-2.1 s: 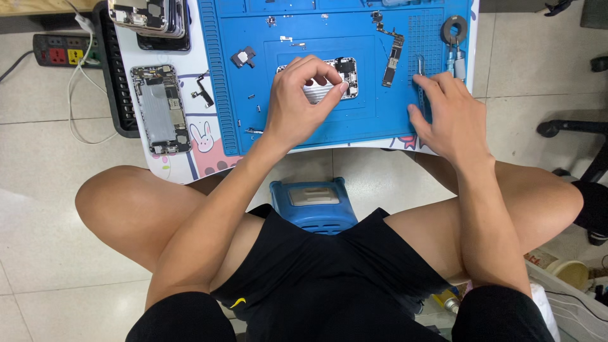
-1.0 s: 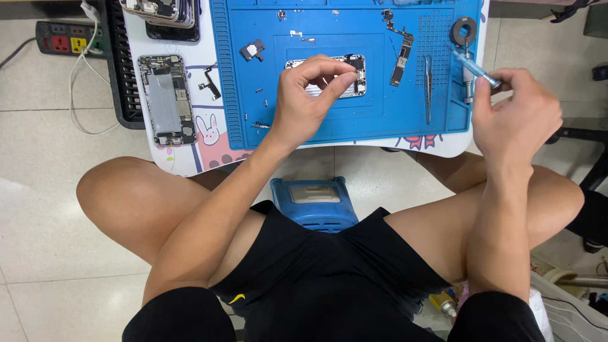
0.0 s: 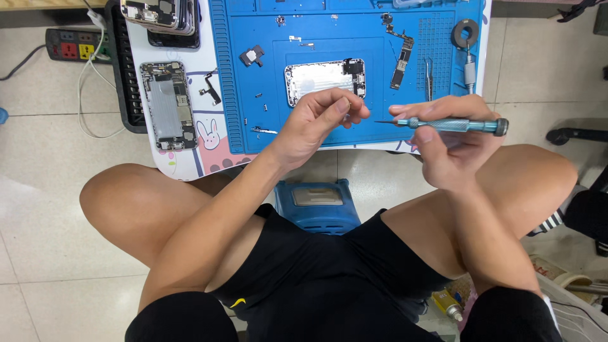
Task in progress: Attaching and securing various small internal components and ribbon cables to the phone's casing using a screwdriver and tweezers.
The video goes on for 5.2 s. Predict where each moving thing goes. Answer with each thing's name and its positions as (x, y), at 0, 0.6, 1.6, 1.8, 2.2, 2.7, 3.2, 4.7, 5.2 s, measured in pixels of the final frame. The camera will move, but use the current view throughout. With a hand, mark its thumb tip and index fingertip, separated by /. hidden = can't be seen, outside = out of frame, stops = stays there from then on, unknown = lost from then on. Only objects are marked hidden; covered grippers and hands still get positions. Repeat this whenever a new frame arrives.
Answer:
blue metal precision screwdriver: (447, 124) (391, 120) (397, 112) (394, 115) (392, 117) (396, 116) (397, 114) (403, 111) (413, 73)
left hand: (349, 104)/(364, 111) (336, 99)/(353, 100) (337, 101)/(358, 98) (339, 101)/(354, 98) (341, 102)/(354, 102) (341, 105)/(354, 105) (344, 106)/(355, 106) (343, 105)/(357, 107) (322, 85)/(321, 88)
right hand: (423, 128)/(422, 115) (362, 109)/(369, 113) (370, 101)/(374, 106) (365, 105)/(370, 110) (362, 106)/(369, 111) (366, 108)/(374, 112) (371, 105)/(375, 106) (379, 105)/(384, 104) (397, 67)/(395, 67)

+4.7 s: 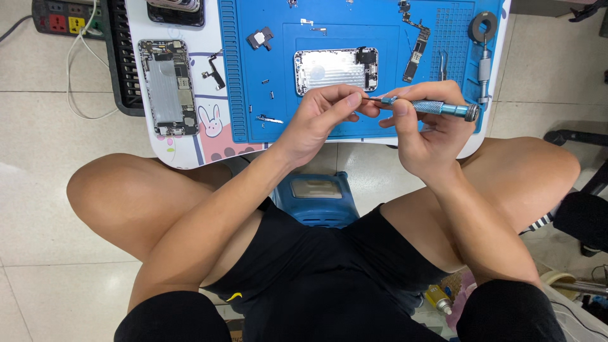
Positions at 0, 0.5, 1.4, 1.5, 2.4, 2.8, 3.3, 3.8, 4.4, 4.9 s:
blue metal precision screwdriver: (425, 106) (437, 66) (372, 33) (372, 33) (362, 38) (361, 39) (355, 43) (357, 39) (347, 40) hidden
left hand: (359, 98)/(372, 100) (336, 74)/(334, 78) (348, 92)/(336, 57) (349, 92)/(336, 57) (352, 95)/(335, 58) (353, 97)/(336, 59) (354, 97)/(335, 59) (355, 95)/(336, 58) stops
right hand: (399, 99)/(404, 98) (420, 59)/(417, 59) (358, 31)/(356, 36) (357, 31)/(355, 38) (347, 38)/(350, 43) (346, 40)/(350, 42) (334, 41)/(339, 43) (337, 41)/(354, 27) (343, 26)/(341, 20) (341, 30)/(343, 21)

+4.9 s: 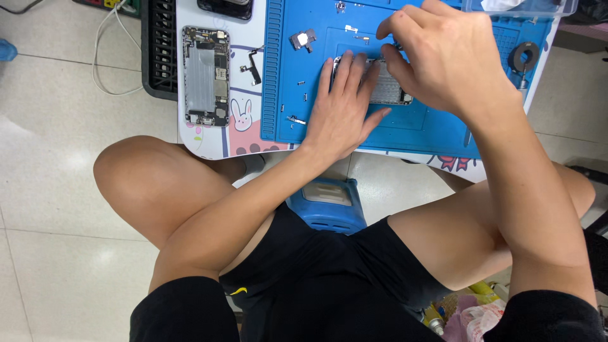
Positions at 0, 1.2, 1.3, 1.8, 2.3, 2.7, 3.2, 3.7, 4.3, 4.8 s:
right hand: (387, 43)/(390, 35) (381, 36)/(379, 33) (377, 40)/(386, 40) (383, 36)/(393, 37) (390, 42)/(384, 33) (389, 42)/(387, 34) (386, 38)/(390, 25) (380, 42)/(398, 44) (390, 47)/(384, 34) (386, 45)/(389, 34)

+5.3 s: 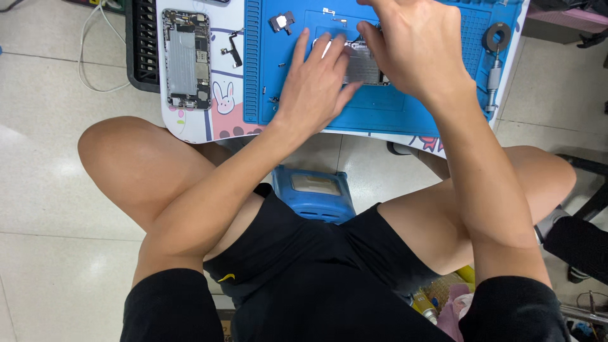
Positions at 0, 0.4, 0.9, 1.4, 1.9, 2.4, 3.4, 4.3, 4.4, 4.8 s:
blue metal precision screwdriver: (363, 36) (431, 72) (561, 78) (519, 83) (499, 76) stops
small black and silver speaker module: (281, 21) (281, 21) (281, 21) (281, 21) (281, 21) (285, 19) (353, 46) (400, 53) (396, 53) (384, 55)
left hand: (364, 84)/(346, 53) (356, 80)/(348, 45) (358, 82)/(355, 45) (360, 84)/(357, 44) (363, 81)/(357, 49) (288, 24)/outside (347, 51)/(350, 42) (373, 54)/(384, 46) (372, 51)/(367, 58) (370, 61)/(364, 61)
right hand: (365, 23)/outside (438, 55)/(429, 42) (540, 83)/(550, 74) (496, 83)/(507, 77) (479, 92)/(493, 75) (492, 65)/(509, 51) (409, 61)/(399, 46) (417, 52)/(412, 51) (412, 51)/(407, 52) (400, 54)/(394, 56)

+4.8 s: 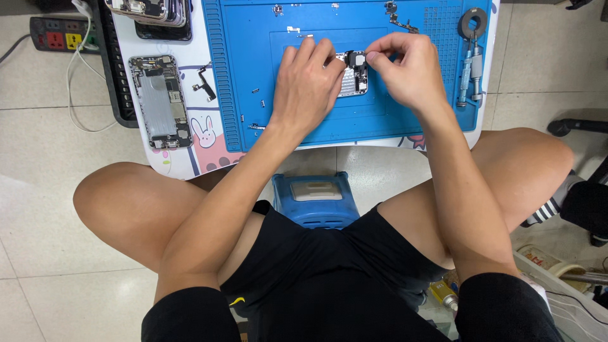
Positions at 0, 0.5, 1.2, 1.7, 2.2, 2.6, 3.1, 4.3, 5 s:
left hand: (342, 70)/(335, 71) (343, 71)/(334, 75) (344, 75)/(341, 61) (346, 68)/(347, 62) (345, 58)/(340, 68) (344, 57)/(341, 67) (347, 65)/(341, 68) (339, 56)/(338, 66) (346, 65)/(335, 70)
right hand: (373, 56)/(367, 59) (369, 55)/(364, 58) (369, 52)/(365, 58) (369, 55)/(365, 52) (367, 60)/(362, 55) (367, 61)/(361, 57) (364, 70)/(363, 60) (360, 67)/(363, 67) (355, 63)/(365, 72)

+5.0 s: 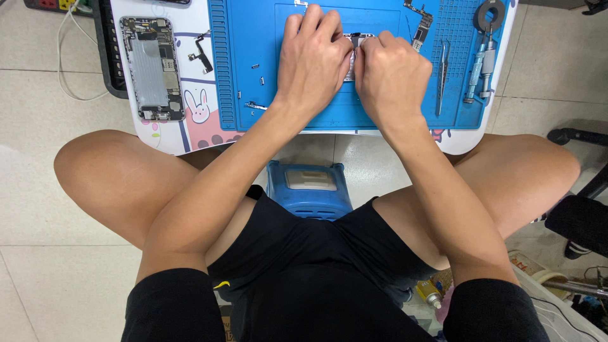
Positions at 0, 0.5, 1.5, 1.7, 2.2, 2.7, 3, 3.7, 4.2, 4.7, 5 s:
blue metal precision screwdriver: (476, 72) (476, 72) (476, 72) (476, 72) (476, 72) (476, 72) (490, 66) (450, 87) (413, 86) (459, 79) (446, 88)
left hand: (352, 48)/(340, 53) (342, 43)/(346, 43) (349, 41)/(352, 44) (347, 41)/(351, 44) (340, 46)/(350, 43) (351, 60)/(358, 51) (351, 60)/(359, 48) (344, 60)/(363, 37) (351, 57)/(362, 37) (373, 86)/(380, 74) (372, 96)/(376, 84)
right hand: (362, 47)/(371, 59) (364, 45)/(370, 61) (379, 60)/(368, 43) (412, 41)/(410, 24) (518, 55)/(526, 40) (476, 80)/(485, 83) (474, 84)/(482, 85) (428, 94)/(429, 94) (391, 87)/(391, 80) (437, 76)/(430, 72) (410, 86)/(413, 81)

